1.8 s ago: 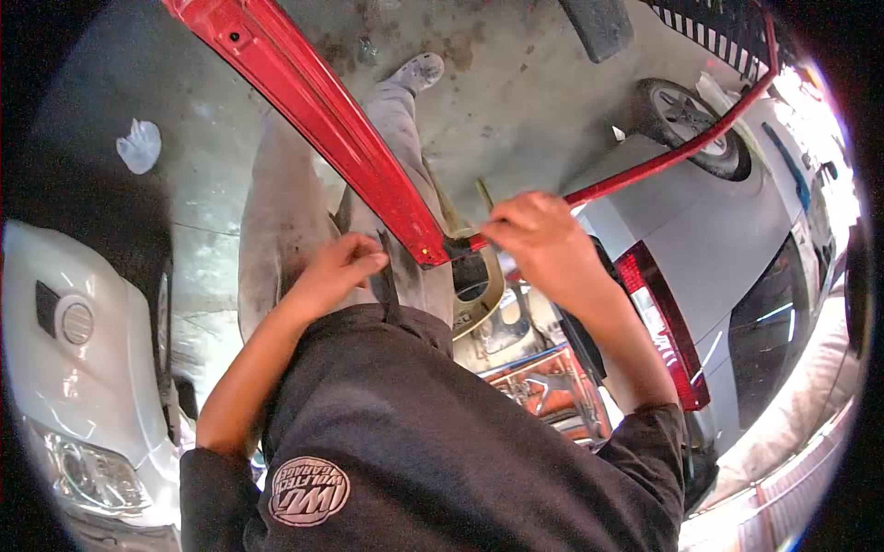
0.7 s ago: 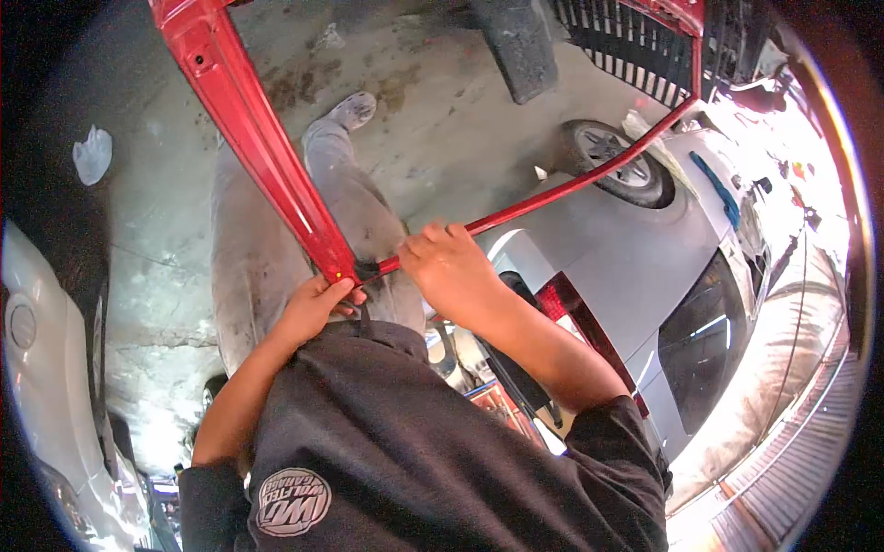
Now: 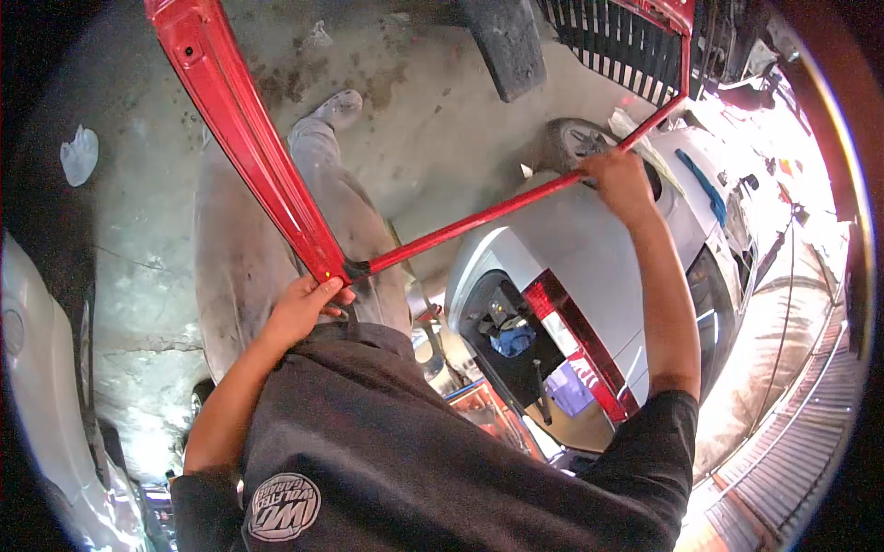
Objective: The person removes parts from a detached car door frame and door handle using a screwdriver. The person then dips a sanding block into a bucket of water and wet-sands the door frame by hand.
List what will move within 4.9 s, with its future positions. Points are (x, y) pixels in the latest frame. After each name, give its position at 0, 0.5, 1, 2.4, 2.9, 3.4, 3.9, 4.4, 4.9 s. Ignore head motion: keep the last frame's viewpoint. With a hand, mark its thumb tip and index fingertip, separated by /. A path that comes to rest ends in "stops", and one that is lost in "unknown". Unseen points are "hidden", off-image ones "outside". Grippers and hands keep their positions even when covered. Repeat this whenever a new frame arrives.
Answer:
dark sanding block: (586, 175) (571, 180) (377, 244) (404, 227) (595, 168) (619, 157) (635, 149) (585, 175) (504, 256)
left hand: (336, 279)/(345, 286) (333, 277)/(342, 281) (335, 275)/(343, 275) (321, 272)/(325, 261) (311, 276)/(302, 260) (308, 274)/(300, 258) (304, 277)/(297, 258) (320, 272)/(305, 256) (323, 272)/(306, 256)
right hand: (583, 183)/(574, 180) (584, 187)/(576, 178) (395, 243)/(385, 242) (429, 237)/(410, 231) (605, 168)/(588, 165) (628, 160)/(619, 155) (650, 152)/(640, 143) (592, 179)/(584, 172) (519, 258)/(502, 236)

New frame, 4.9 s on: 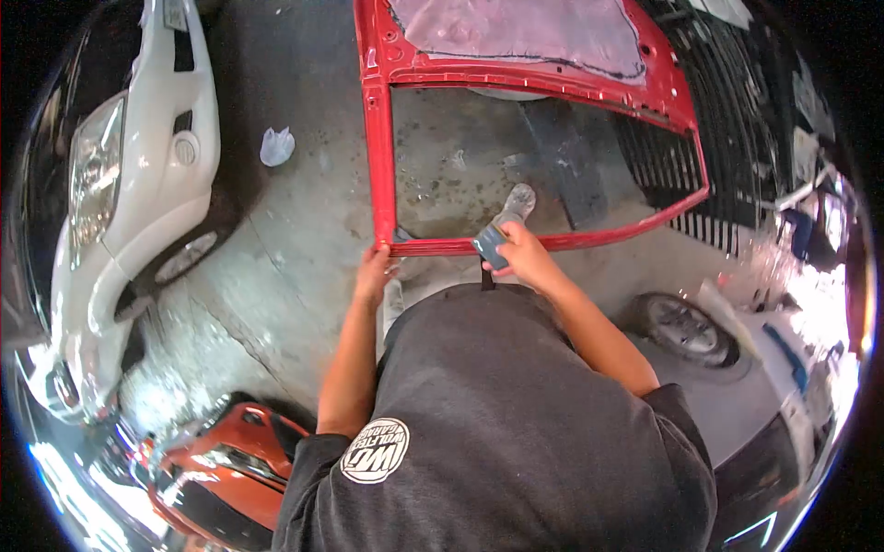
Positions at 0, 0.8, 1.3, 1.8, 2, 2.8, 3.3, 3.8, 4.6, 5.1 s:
dark sanding block: (490, 247) (413, 169) (406, 219) (401, 219) (402, 222) (393, 105) (395, 145) (400, 183) (394, 127) (384, 139)
left hand: (383, 247)/(380, 243) (406, 167)/(411, 165) (391, 222)/(408, 229) (392, 216)/(404, 226) (393, 221)/(404, 231) (384, 108)/(396, 116) (386, 146)/(397, 158) (378, 179)/(403, 196) (379, 140)/(403, 129) (371, 157)/(392, 143)
right hand: (500, 248)/(493, 234) (446, 257)/(434, 258) (420, 236)/(421, 242) (423, 236)/(419, 243) (423, 237)/(417, 247) (423, 237)/(417, 247) (425, 236)/(419, 249) (422, 237)/(417, 250) (416, 237)/(415, 245) (414, 235)/(416, 244)

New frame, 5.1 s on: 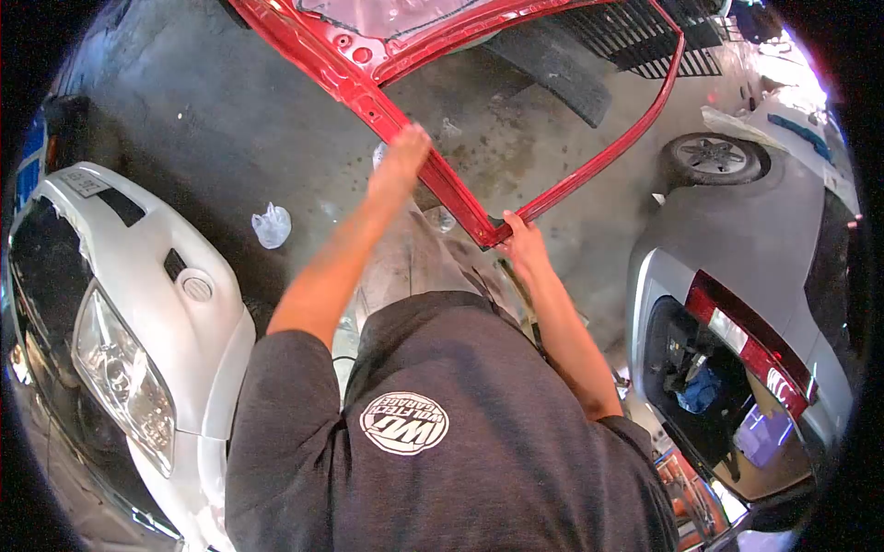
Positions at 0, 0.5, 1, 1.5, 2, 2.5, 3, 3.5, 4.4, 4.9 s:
dark sanding block: (417, 139) (436, 179) (408, 154) (438, 159) (391, 105) (388, 96) (392, 100) (498, 242) (447, 247) (477, 225)
left hand: (414, 164)/(428, 138) (434, 203)/(453, 176) (411, 165)/(405, 142) (454, 176)/(426, 154) (395, 121)/(379, 105) (391, 114)/(376, 95) (397, 116)/(379, 97) (486, 262)/(493, 242) (427, 164)/(429, 158) (437, 140)/(420, 134)
right hand: (508, 212)/(510, 219) (506, 213)/(505, 220) (509, 211)/(508, 216) (508, 210)/(508, 213) (508, 214)/(509, 216) (509, 214)/(509, 218) (508, 212)/(509, 216) (512, 210)/(508, 217) (446, 239)/(437, 230) (485, 223)/(485, 237)

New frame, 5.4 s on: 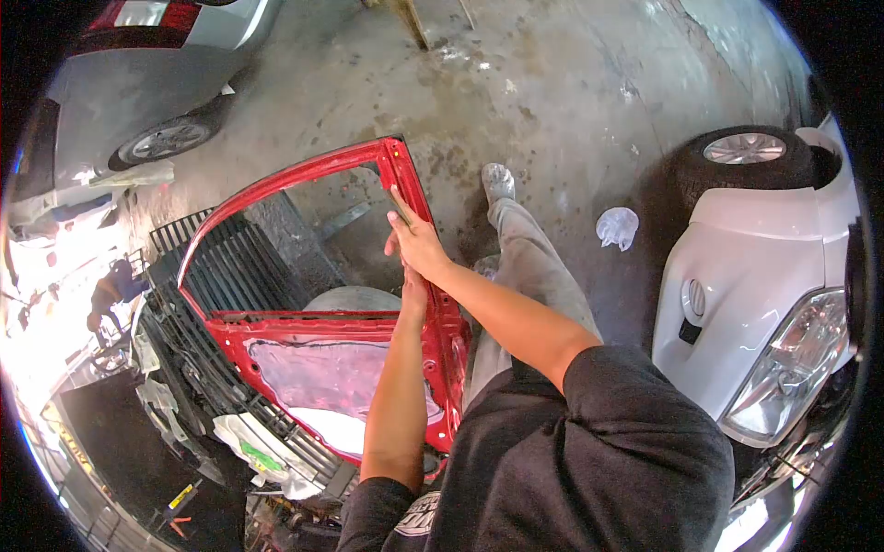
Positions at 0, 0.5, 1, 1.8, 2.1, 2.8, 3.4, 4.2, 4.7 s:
dark sanding block: (401, 206) (387, 179) (386, 186) (353, 164) (357, 180) (258, 200) (402, 156) (425, 182) (429, 211)
right hand: (390, 217)/(394, 189) (380, 189)/(382, 168) (380, 201)/(382, 185) (370, 168)/(353, 166) (382, 168)/(352, 166) (262, 204)/(251, 191) (414, 165)/(399, 141) (437, 186)/(409, 183) (450, 204)/(419, 203)

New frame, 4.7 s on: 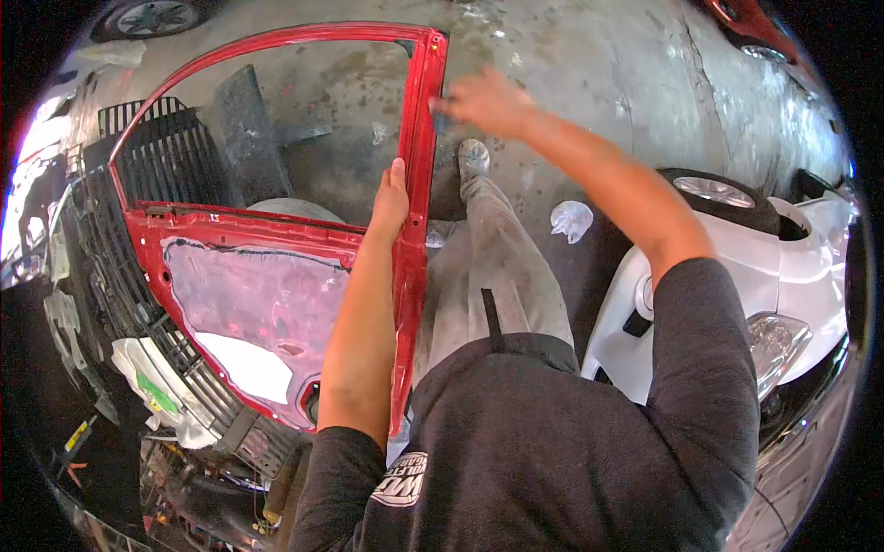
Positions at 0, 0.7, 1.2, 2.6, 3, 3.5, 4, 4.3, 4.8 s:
dark sanding block: (442, 116) (465, 208) (468, 110) (451, 137) (450, 45) (440, 126) (430, 226) (447, 133) (427, 194)
right hand: (467, 115)/(435, 104) (462, 223)/(465, 208) (462, 101)/(462, 97) (446, 139)/(453, 138) (448, 53)/(457, 46) (434, 130)/(445, 125) (423, 236)/(434, 230) (437, 137)/(451, 130) (418, 196)/(441, 190)

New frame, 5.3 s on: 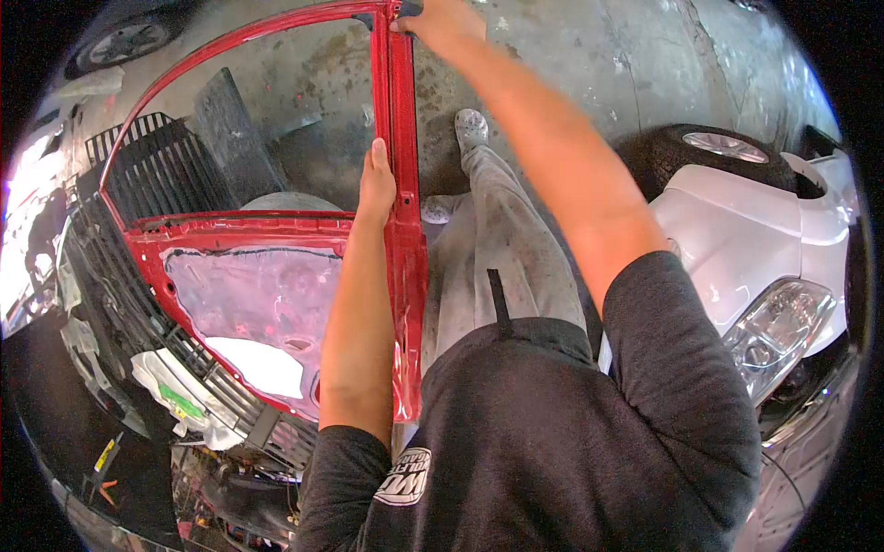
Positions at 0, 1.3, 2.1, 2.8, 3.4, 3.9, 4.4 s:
dark sanding block: (409, 10) (408, 181) (398, 12) (399, 23) (389, 186) (434, 186) (361, 80)
left hand: (375, 140)/(380, 144) (376, 139)/(380, 146) (378, 139)/(381, 145) (375, 142)/(390, 147) (362, 148)/(394, 152) (376, 254)/(379, 242) (412, 256)/(414, 249)
right hand: (403, 22)/(425, 17) (415, 182)/(405, 157) (402, 17)/(410, 15) (400, 28)/(406, 27) (389, 192)/(392, 184) (421, 201)/(422, 176) (381, 75)/(372, 81)

